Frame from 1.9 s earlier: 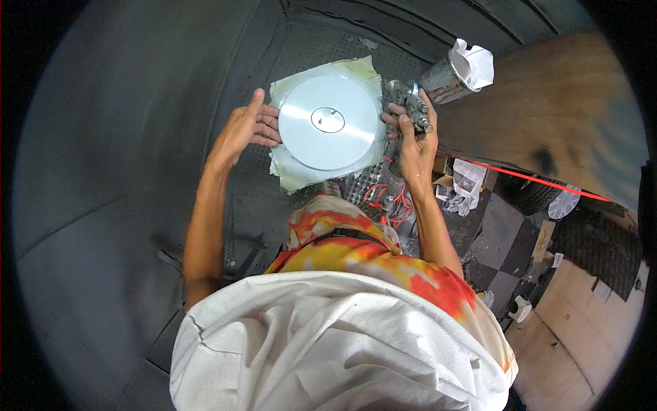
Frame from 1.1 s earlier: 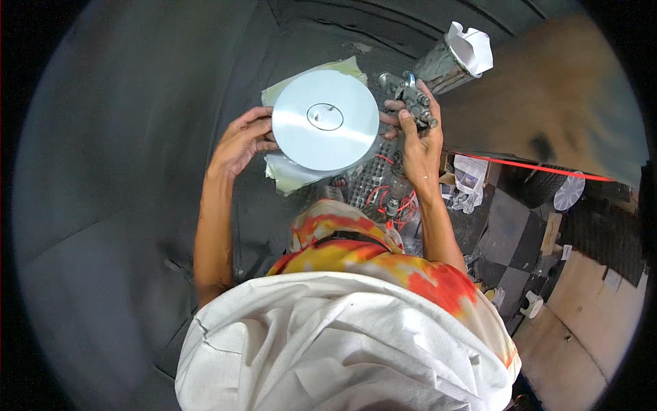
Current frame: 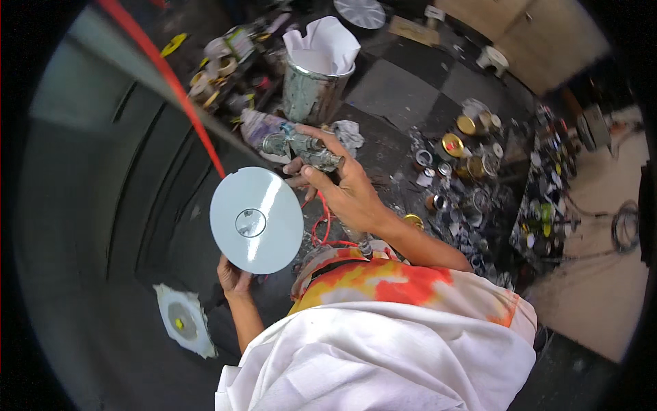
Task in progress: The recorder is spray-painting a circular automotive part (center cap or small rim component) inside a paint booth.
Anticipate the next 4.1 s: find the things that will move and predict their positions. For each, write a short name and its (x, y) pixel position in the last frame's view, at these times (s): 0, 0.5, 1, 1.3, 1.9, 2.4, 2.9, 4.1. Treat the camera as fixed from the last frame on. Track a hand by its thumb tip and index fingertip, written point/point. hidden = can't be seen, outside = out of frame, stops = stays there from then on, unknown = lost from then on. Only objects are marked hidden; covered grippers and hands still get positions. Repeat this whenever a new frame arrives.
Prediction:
round center cap with oval emblem: (257, 220) (396, 104) (497, 93) (471, 84) (410, 79) (465, 107) (489, 150) (486, 166)
metal spray gun with paint cup: (301, 146) (514, 164) (511, 207) (508, 171) (498, 146) (481, 136) (476, 170) (480, 124)
red air hose: (324, 224) (485, 187) (491, 185) (479, 152) (483, 135) (470, 118) (458, 145) (465, 105)
left hand: (224, 251)/(229, 237) (359, 103)/(370, 100) (488, 77)/(488, 79) (464, 71)/(465, 75) (407, 72)/(407, 74) (464, 95)/(464, 97) (487, 133)/(487, 136) (373, 139)/(376, 141)
right hand: (307, 171)/(302, 131) (505, 173)/(514, 159) (505, 209)/(512, 204) (503, 177)/(509, 172) (495, 151)/(499, 147) (479, 135)/(480, 137) (465, 160)/(469, 163) (477, 125)/(482, 126)

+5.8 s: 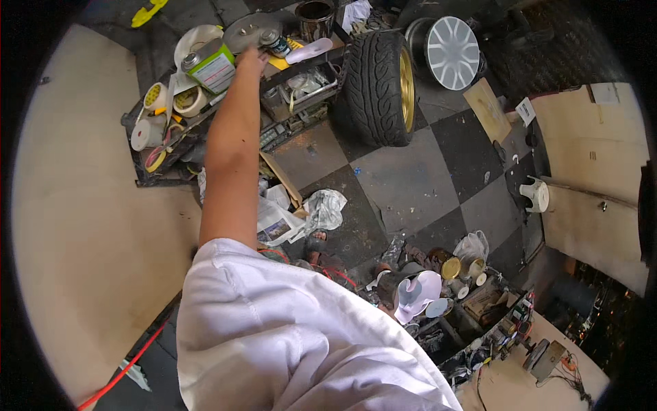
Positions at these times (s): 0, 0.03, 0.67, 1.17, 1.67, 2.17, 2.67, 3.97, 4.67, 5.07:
round center cap with oval emblem: (249, 31) (249, 31) (257, 43) (245, 5) outside outside outside (129, 395) stops
metal spray gun with paint cup: (388, 289) (388, 287) (395, 291) (387, 314) outside outside outside outside outside outside
red air hose: (334, 272) (332, 273) (345, 272) (341, 290) outside outside outside outside outside outside
left hand: (251, 45)/(256, 50) (249, 46)/(254, 50) (238, 41)/(234, 43) (224, 7)/(219, 11) (170, 376)/(170, 355) outside outside (125, 400)/(123, 398) (128, 400)/(119, 395) (142, 406)/(143, 399)
right hand: (375, 305)/(387, 294) (376, 305)/(388, 294) (381, 302)/(391, 290) (377, 322)/(388, 311) outside outside outside outside/(128, 408) outside outside

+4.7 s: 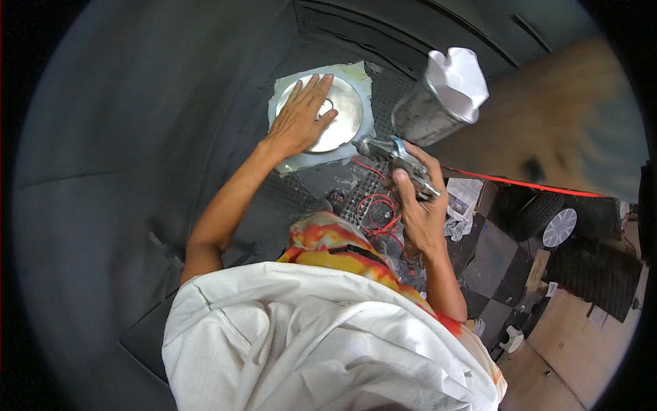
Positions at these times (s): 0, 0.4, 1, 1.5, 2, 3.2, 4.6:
metal spray gun with paint cup: (403, 158) (454, 228) (435, 267) (433, 266) (463, 254) (411, 257) (447, 210)
red air hose: (378, 213) (389, 238) (393, 285) (398, 279) (393, 278) (370, 278) (365, 248)
left hand: (330, 111)/(331, 79) (244, 149)/(256, 147) (298, 179)/(330, 166) (242, 162)/(269, 147) unknown
right hand: (397, 173)/(405, 149) (444, 243)/(456, 222) (427, 281)/(439, 258) (426, 281)/(439, 257) (454, 267)/(466, 247) (404, 271)/(415, 246) (436, 221)/(446, 200)

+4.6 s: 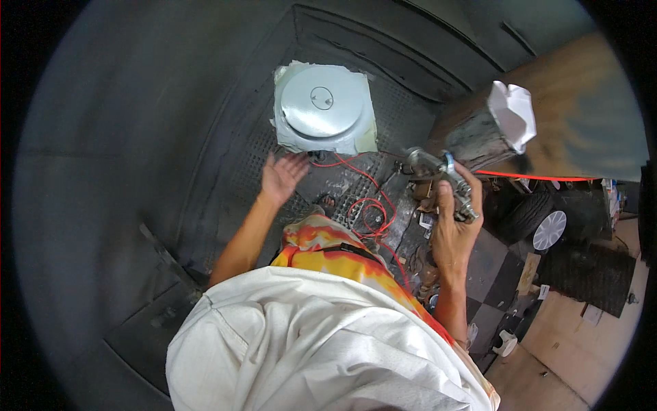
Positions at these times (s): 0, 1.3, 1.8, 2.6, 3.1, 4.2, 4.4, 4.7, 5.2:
metal spray gun with paint cup: (450, 175) (426, 195) (449, 177) (431, 173) (444, 129) (436, 161) (470, 151) (448, 177) (441, 189)
red air hose: (373, 215) (384, 225) (382, 233) (376, 216) (367, 206) (381, 209) (376, 209) stops
left hand: (270, 152)/(297, 150) (242, 143)/(267, 129) (270, 162)/(299, 157) (292, 155)/(321, 153) (287, 151)/(313, 147) (292, 158)/(320, 160) (299, 157)/(328, 154) (297, 162)/(325, 156) (286, 157)/(310, 151)
right hand: (441, 185)/(449, 167) (419, 207)/(427, 187) (442, 193)/(450, 172) (428, 183)/(435, 163) (436, 141)/(443, 125) (434, 171)/(439, 151) (463, 162)/(470, 145) (444, 188)/(451, 168) (440, 203)/(447, 183)

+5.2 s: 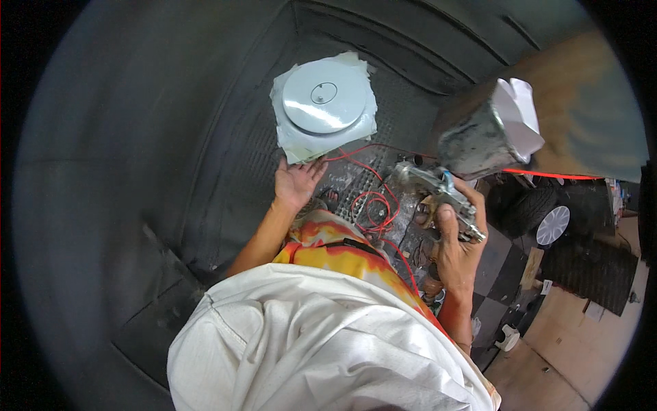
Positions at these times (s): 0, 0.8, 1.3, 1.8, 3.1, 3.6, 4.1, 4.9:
metal spray gun with paint cup: (442, 190) (426, 198) (434, 183) (427, 177) (484, 189) (425, 197) (418, 128) (448, 152)
red air hose: (375, 211) (362, 195) (359, 199) (355, 200) (364, 209) (359, 199) (357, 173) (383, 168)
left hand: (285, 154)/(309, 148) (270, 155)/(295, 152) (294, 150)/(324, 151) (292, 149)/(322, 146) (251, 167)/(277, 163) (248, 163)/(274, 161) (251, 57)/(271, 73) (282, 67)/(289, 71)
right hand: (441, 205)/(448, 183) (422, 214)/(434, 188) (428, 198)/(441, 175) (419, 193)/(432, 169) (477, 202)/(488, 183) (424, 212)/(432, 185) (416, 139)/(423, 124) (447, 162)/(455, 151)

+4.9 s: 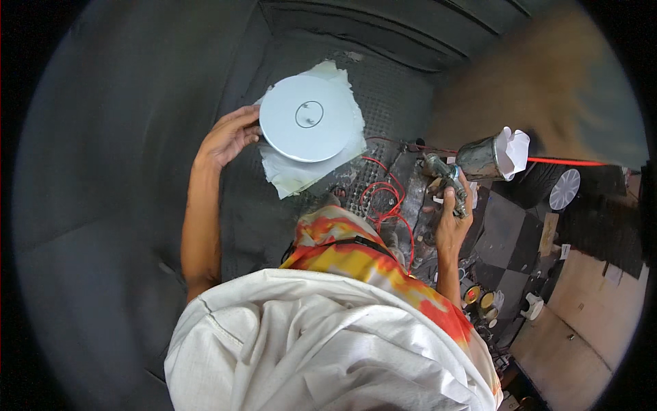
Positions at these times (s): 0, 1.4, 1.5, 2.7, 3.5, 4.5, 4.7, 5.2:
round center cap with oval emblem: (306, 117) (533, 247) (534, 247) (556, 270) (512, 297) (496, 294) stops
metal spray gun with paint cup: (451, 176) (526, 326) (526, 327) (540, 292) (502, 296) (485, 289) (502, 293) (546, 266)
red air hose: (384, 203) (519, 318) (521, 318) (548, 272) (501, 295) (486, 285) (510, 276) (548, 224)
left hand: (256, 111)/(265, 112) (548, 249)/(545, 250) (550, 248)/(546, 248) (568, 261)/(567, 263) (521, 293)/(519, 294) (501, 276)/(498, 275) (505, 249)/(503, 248) (576, 157)/(570, 158)
right hand: (450, 188)/(458, 171) (523, 329)/(524, 324) (524, 329)/(525, 324) (541, 290)/(540, 292) (500, 297)/(502, 299) (482, 292)/(484, 294) (501, 293)/(502, 295) (544, 266)/(547, 265)

